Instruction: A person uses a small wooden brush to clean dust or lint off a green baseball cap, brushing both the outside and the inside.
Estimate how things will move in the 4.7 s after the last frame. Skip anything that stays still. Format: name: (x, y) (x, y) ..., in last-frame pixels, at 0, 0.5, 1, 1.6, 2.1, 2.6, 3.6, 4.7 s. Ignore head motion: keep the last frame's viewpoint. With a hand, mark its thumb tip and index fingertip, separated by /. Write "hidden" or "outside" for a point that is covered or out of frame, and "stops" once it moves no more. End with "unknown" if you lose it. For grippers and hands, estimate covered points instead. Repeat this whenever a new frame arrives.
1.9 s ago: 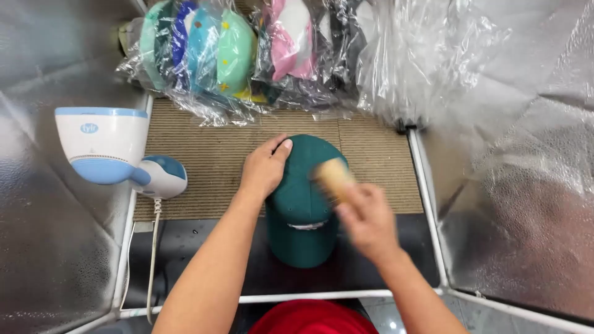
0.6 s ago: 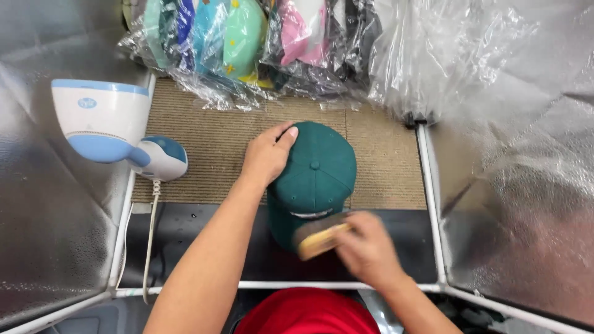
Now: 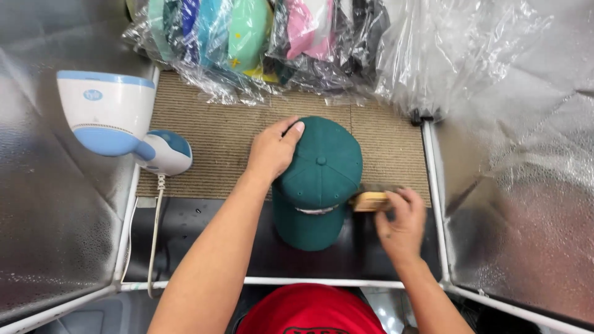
small wooden brush: (375, 200) (329, 234) (371, 181) (370, 186) (300, 240) (338, 216) (355, 169) (363, 166)
left hand: (301, 124)/(296, 118) (300, 123)/(297, 118) (299, 122)/(295, 116) (300, 118)/(294, 113) (326, 133)/(324, 116) (316, 127)/(319, 115) (316, 127)/(318, 118) (294, 111)/(291, 114)
right hand: (384, 210)/(388, 193) (341, 234)/(335, 229) (376, 197)/(385, 177) (364, 197)/(376, 178) (308, 244)/(300, 235) (345, 223)/(348, 217) (354, 189)/(368, 160) (362, 151)/(362, 155)

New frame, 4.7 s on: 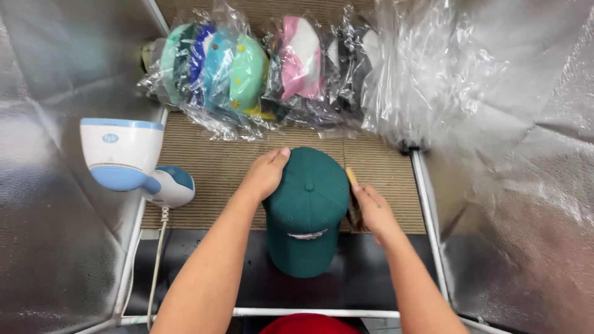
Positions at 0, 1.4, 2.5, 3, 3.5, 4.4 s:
small wooden brush: (354, 195) (280, 144) (255, 197) (253, 214) (315, 212) (271, 237)
left hand: (287, 147)/(285, 149) (283, 152)/(279, 137) (264, 210)/(248, 193) (259, 221)/(248, 214) (316, 237)/(317, 216) (262, 237)/(265, 227)
right hand: (351, 181)/(352, 185) (298, 215)/(313, 203) (313, 158)/(314, 150) (318, 154)/(317, 148) (318, 151)/(319, 154) (313, 152)/(313, 153)

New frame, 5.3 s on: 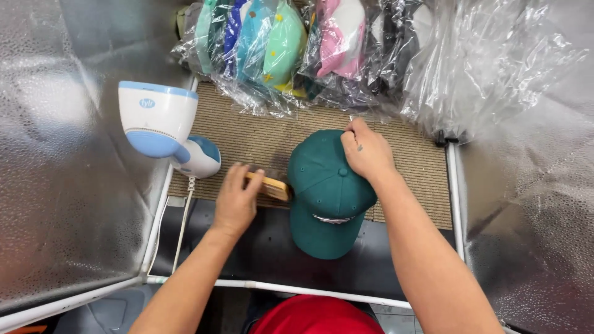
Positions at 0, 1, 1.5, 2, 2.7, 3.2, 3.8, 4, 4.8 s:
small wooden brush: (266, 186) (318, 183) (277, 181) (333, 179) (315, 165) (289, 131) (301, 118) (305, 114) (318, 243)
left hand: (256, 184)/(262, 173) (325, 212)/(296, 169) (287, 192)/(266, 179) (334, 205)/(317, 167) (317, 188)/(304, 160) (291, 146)/(279, 132) (321, 129)/(308, 130) (306, 124)/(292, 116) (309, 256)/(305, 231)
right hand: (348, 134)/(345, 135) (350, 136)/(347, 138) (347, 135)/(345, 135) (348, 132)/(344, 134) (338, 168)/(357, 141) (333, 183)/(375, 147) (333, 181)/(382, 153) (338, 178)/(380, 154) (326, 146)/(337, 130)

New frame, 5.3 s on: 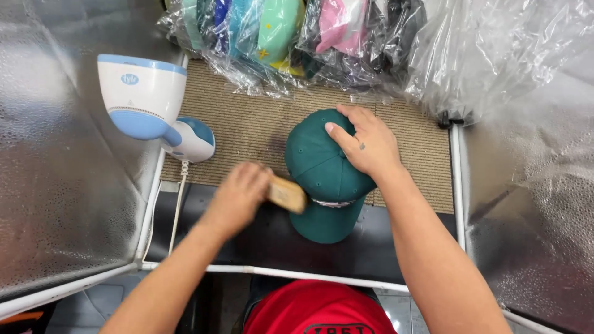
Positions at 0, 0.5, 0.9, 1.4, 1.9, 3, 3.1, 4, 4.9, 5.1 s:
small wooden brush: (280, 193) (322, 249) (291, 237) (319, 241) (319, 255) (329, 240) (348, 219) (384, 174) (389, 181) (367, 170)
left hand: (265, 191)/(269, 177) (306, 237)/(317, 226) (268, 241)/(278, 216) (285, 222)/(295, 218) (303, 223)/(292, 233) (305, 225)/(293, 235) (305, 225)/(291, 235) (304, 225)/(300, 235) stops
right hand: (328, 127)/(338, 108) (327, 127)/(337, 108) (330, 164)/(345, 173) (320, 262)/(323, 239) (330, 263)/(325, 253) (342, 245)/(338, 234) (358, 219)/(361, 214) (379, 200)/(404, 170) (398, 180)/(398, 171) (369, 195)/(371, 167)

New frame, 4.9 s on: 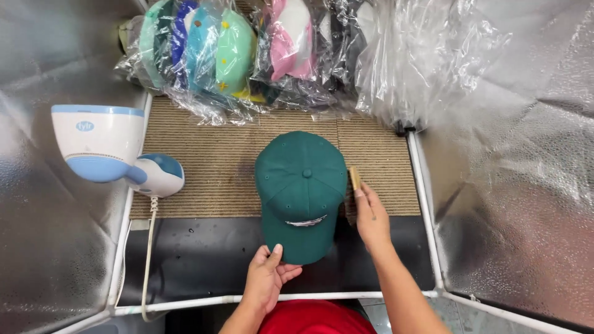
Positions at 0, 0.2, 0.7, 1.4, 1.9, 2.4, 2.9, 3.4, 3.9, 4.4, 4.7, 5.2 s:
small wooden brush: (354, 193) (326, 186) (350, 197) (335, 144) (355, 175) (310, 179) (308, 127) (318, 157) (293, 111) (280, 129) (330, 152) (317, 143)
left hand: (278, 245)/(278, 254) (277, 245)/(278, 253) (278, 243)/(277, 252) (279, 243)/(278, 251) (278, 242)/(280, 250) (310, 202)/(293, 175) (303, 136)/(302, 122) (305, 177)/(311, 158) (288, 120)/(284, 109) (277, 126)/(271, 131) (322, 166)/(325, 156) (313, 162)/(314, 154)
right hand: (360, 191)/(361, 183) (330, 210)/(329, 183) (354, 178)/(346, 179) (347, 146)/(343, 134) (354, 161)/(349, 164) (308, 192)/(319, 159) (300, 217)/(315, 202) stops

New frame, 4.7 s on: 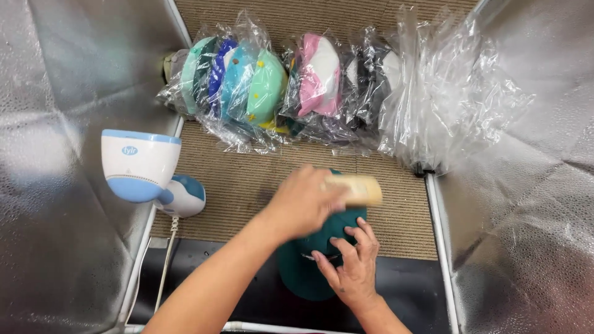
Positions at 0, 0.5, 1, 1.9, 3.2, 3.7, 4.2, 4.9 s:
small wooden brush: (351, 191) (340, 183) (280, 169) (273, 202) (304, 208) (265, 220) (277, 169) (305, 171)
left hand: (343, 205)/(345, 194) (335, 201)/(336, 193) (284, 187)/(279, 173) (275, 221)/(263, 199) (310, 233)/(299, 207) (264, 225)/(260, 220) (283, 180)/(273, 165) (298, 189)/(289, 172)
right hand: (316, 254)/(333, 240) (316, 255)/(332, 242) (322, 244)/(339, 227) (342, 220)/(346, 208) (339, 220)/(346, 211) (340, 221)/(345, 212) (340, 220)/(345, 210) (338, 225)/(364, 200)

